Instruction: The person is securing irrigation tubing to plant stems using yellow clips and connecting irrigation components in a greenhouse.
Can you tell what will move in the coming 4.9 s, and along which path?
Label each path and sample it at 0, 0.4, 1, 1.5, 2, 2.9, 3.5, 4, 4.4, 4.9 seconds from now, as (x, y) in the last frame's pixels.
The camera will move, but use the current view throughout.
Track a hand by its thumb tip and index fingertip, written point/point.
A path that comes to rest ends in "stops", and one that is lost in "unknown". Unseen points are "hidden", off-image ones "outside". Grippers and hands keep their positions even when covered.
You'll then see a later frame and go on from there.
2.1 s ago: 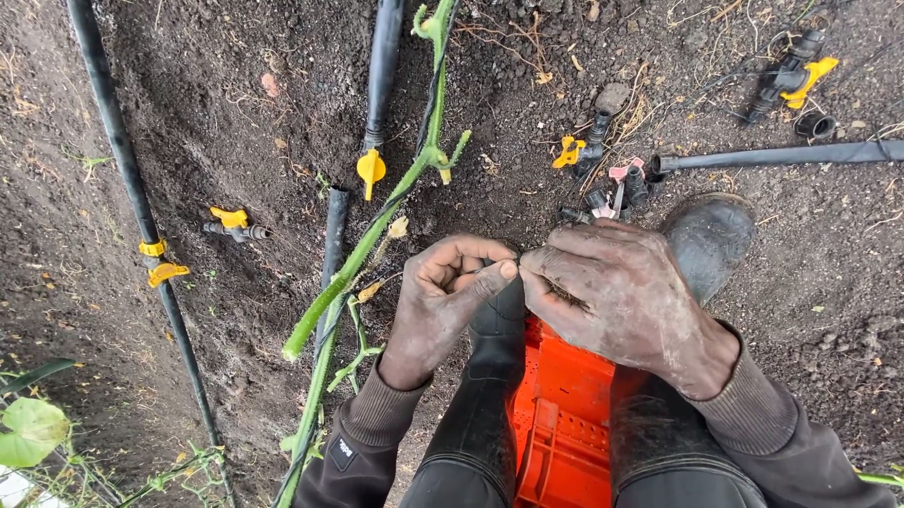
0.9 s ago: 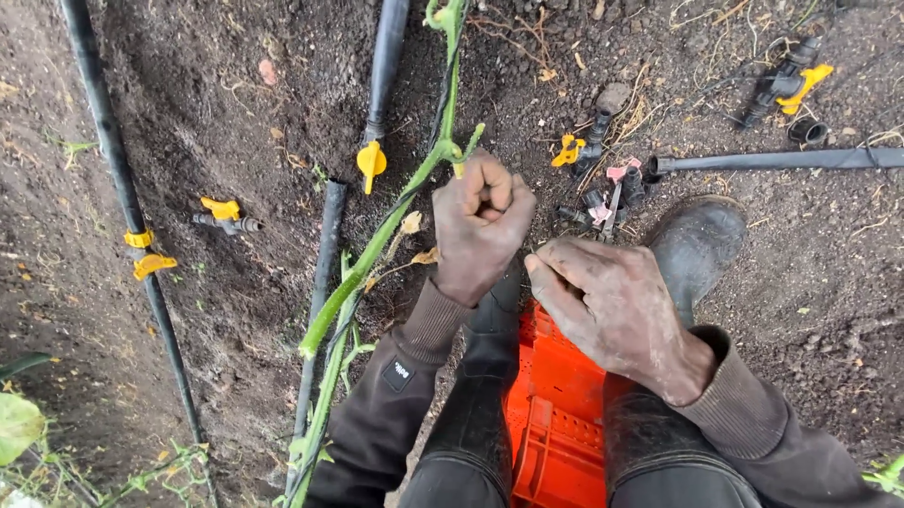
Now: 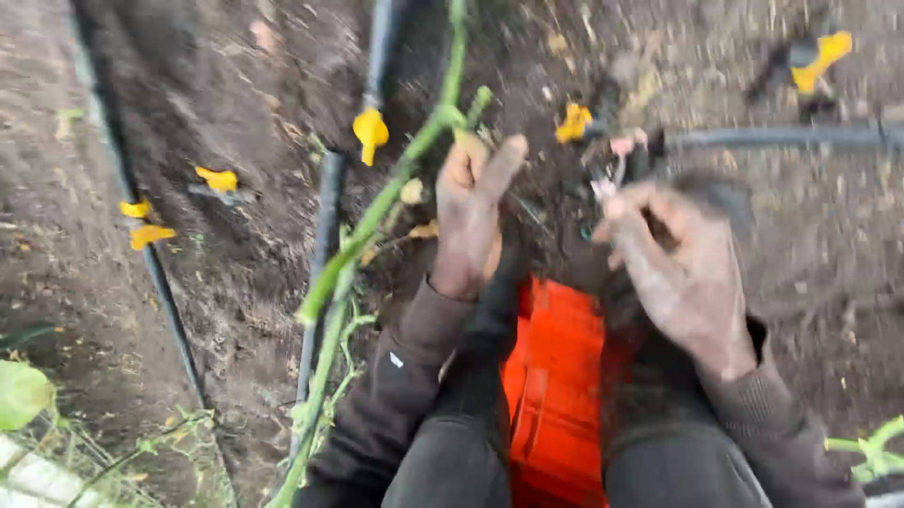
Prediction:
thin black tie string: (534, 214) (541, 236) (587, 222) (570, 223) (565, 231) (571, 224) (554, 228) (572, 238) stops
left hand: (522, 163)/(478, 200) (539, 176)/(499, 214) (560, 234)/(570, 233) (544, 219)/(561, 215) (540, 199)/(552, 197) (561, 229)/(575, 224) (560, 244)/(567, 233) (563, 243)/(569, 220) (561, 234)/(566, 223) (557, 244)/(564, 238)
right hand: (614, 233)/(604, 264) (561, 264)/(555, 248) (615, 222)/(609, 209) (585, 238)/(587, 239) (604, 229)/(604, 228) (595, 239)/(578, 227) (584, 241)/(568, 226) (580, 236)/(567, 241) (580, 247)/(592, 243) (586, 240)/(593, 249)

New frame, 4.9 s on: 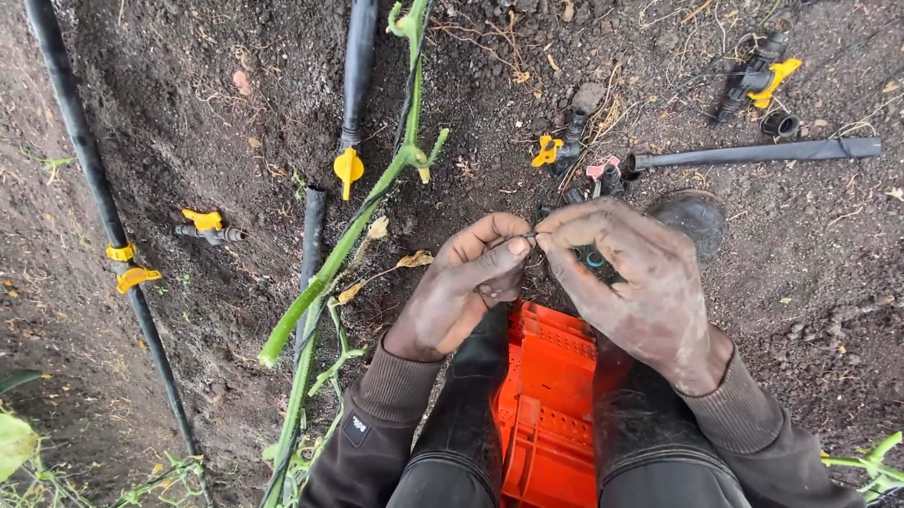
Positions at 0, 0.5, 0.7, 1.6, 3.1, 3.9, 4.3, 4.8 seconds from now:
thin black tie string: (533, 236) (535, 238) (536, 240) (532, 244) (529, 254) (536, 279) (520, 281) (518, 287)
left hand: (519, 249)/(527, 242) (525, 246)/(532, 239) (516, 247)/(536, 234) (525, 248)/(526, 238) (519, 262)/(524, 257) (528, 292)/(522, 279) (511, 274)/(512, 264) (503, 292)/(514, 279)
right hand: (545, 242)/(552, 251) (545, 249)/(559, 271) (550, 246)/(566, 270) (545, 250)/(583, 292) (540, 268)/(547, 262) (544, 293)/(575, 327) (521, 303)/(552, 337) (516, 314)/(519, 281)

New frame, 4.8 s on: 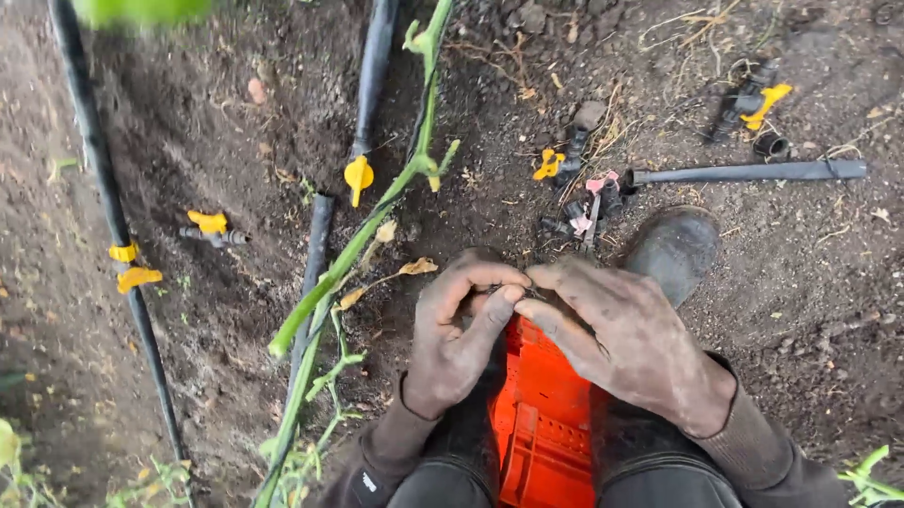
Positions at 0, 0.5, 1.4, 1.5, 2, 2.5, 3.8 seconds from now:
thin black tie string: (530, 289) (526, 318) (492, 339) (491, 343) (506, 296) (514, 250) (352, 145)
left hand: (516, 293)/(527, 282) (529, 268)/(490, 265) (510, 271)/(448, 295) (509, 271)/(449, 295) (509, 252)/(480, 274) (473, 256)/(472, 248) (359, 154)/(364, 148)
right hand: (526, 316)/(529, 285) (513, 335)/(513, 339) (512, 361)/(551, 383) (514, 363)/(549, 384) (528, 294)/(520, 301) (565, 202)/(565, 221) (349, 126)/(370, 159)

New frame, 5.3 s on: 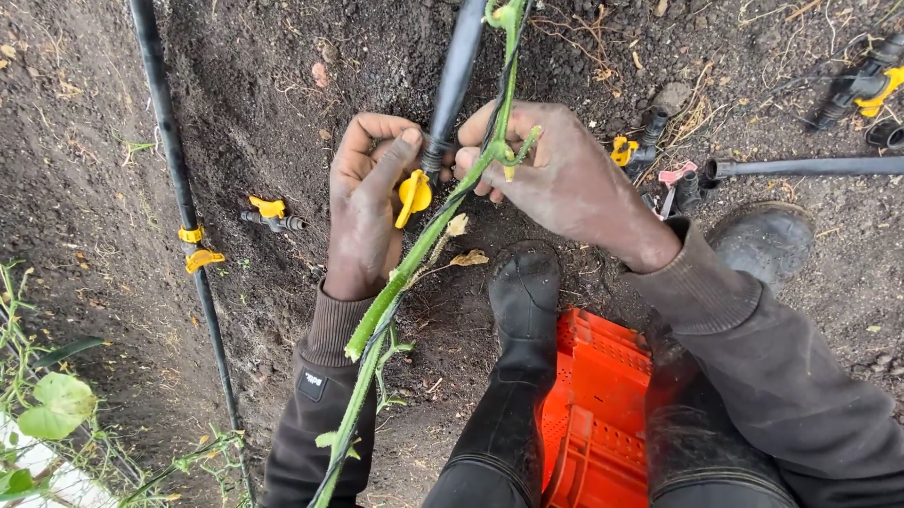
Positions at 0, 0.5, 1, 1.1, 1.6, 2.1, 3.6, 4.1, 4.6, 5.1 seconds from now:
thin black tie string: (439, 145) (443, 153) (452, 149) (454, 151) (440, 163) (453, 147) (462, 157) stops
left hand: (413, 137)/(413, 134) (411, 139)/(409, 140) (431, 142)/(431, 142) (436, 146)/(435, 144) (435, 150)/(451, 143) (436, 195)/(454, 181) (474, 196)/(492, 165) (484, 189)/(488, 171) (472, 195)/(480, 182) (489, 199)/(484, 191)
right hand: (459, 160)/(457, 152) (463, 169)/(453, 164) (467, 140)/(459, 151) (463, 138)/(460, 146) (453, 152)/(428, 135) (478, 143)/(472, 144) (510, 206)/(516, 198) (517, 201)/(516, 188) (515, 219)/(484, 205) (490, 203)/(485, 194)

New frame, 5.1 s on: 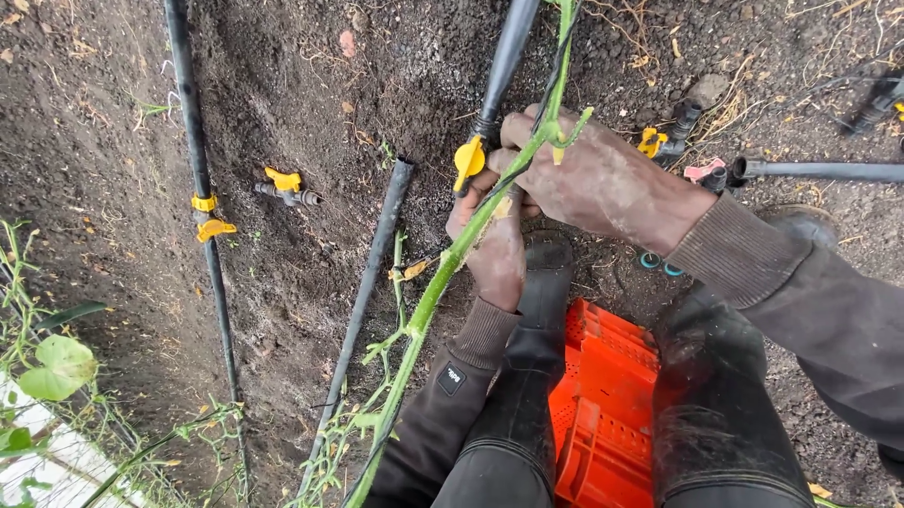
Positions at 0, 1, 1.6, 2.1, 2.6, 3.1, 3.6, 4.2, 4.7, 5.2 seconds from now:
thin black tie string: (489, 131) (479, 135) (480, 131) (483, 135) (491, 136) (496, 135) (494, 140) (509, 166) (520, 182) (496, 138)
left hand: (516, 182)/(511, 173) (479, 181)/(459, 160) (496, 178)/(480, 154) (481, 183)/(493, 165) (496, 205)/(506, 169) (508, 190)/(509, 159) (512, 182)/(503, 161) (504, 181)/(497, 157) (503, 175)/(492, 154) (521, 184)/(518, 161)
right hand: (517, 186)/(513, 176) (497, 171)/(509, 171) (503, 155)/(536, 144) (522, 167)/(532, 172) (518, 184)/(526, 173) (529, 183)/(528, 201) (532, 195)/(536, 212) (539, 202)/(546, 221) (537, 207)/(549, 224) (545, 204)/(551, 221)

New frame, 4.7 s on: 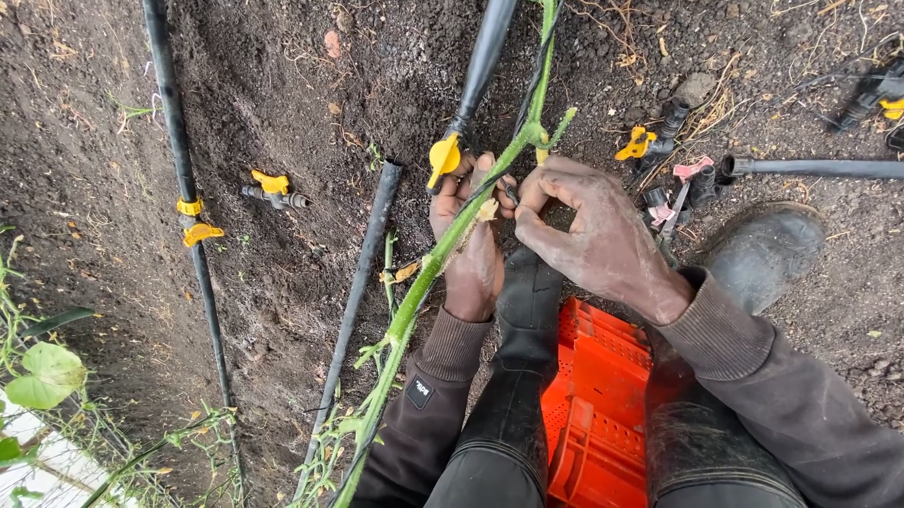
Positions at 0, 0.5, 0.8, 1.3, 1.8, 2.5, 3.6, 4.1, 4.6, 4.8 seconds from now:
thin black tie string: (504, 185) (479, 141) (479, 141) (479, 139) (485, 145) (477, 141) (477, 142) (473, 139) (453, 148) (464, 141)
black irrigation tube with yellow valve: (472, 96) (471, 91) (471, 90) (469, 90) (471, 92) (470, 92) (468, 94) (462, 90) (455, 89) (455, 88)
left hand: (488, 178)/(477, 156) (505, 186)/(502, 163) (507, 182)/(513, 163) (517, 198)/(514, 174) (514, 193)/(505, 177) (503, 214)/(504, 198) (496, 194)/(490, 184) (500, 184)/(479, 146) (477, 184)/(463, 182) (484, 188)/(466, 182)
right hand: (520, 210)/(533, 227) (528, 206)/(534, 223) (533, 198)/(532, 212) (531, 195)/(524, 207) (524, 207)/(534, 230) (518, 210)/(533, 227) (520, 214)/(529, 228) (520, 210)/(532, 230) (523, 219)/(534, 239) (533, 203)/(532, 204)

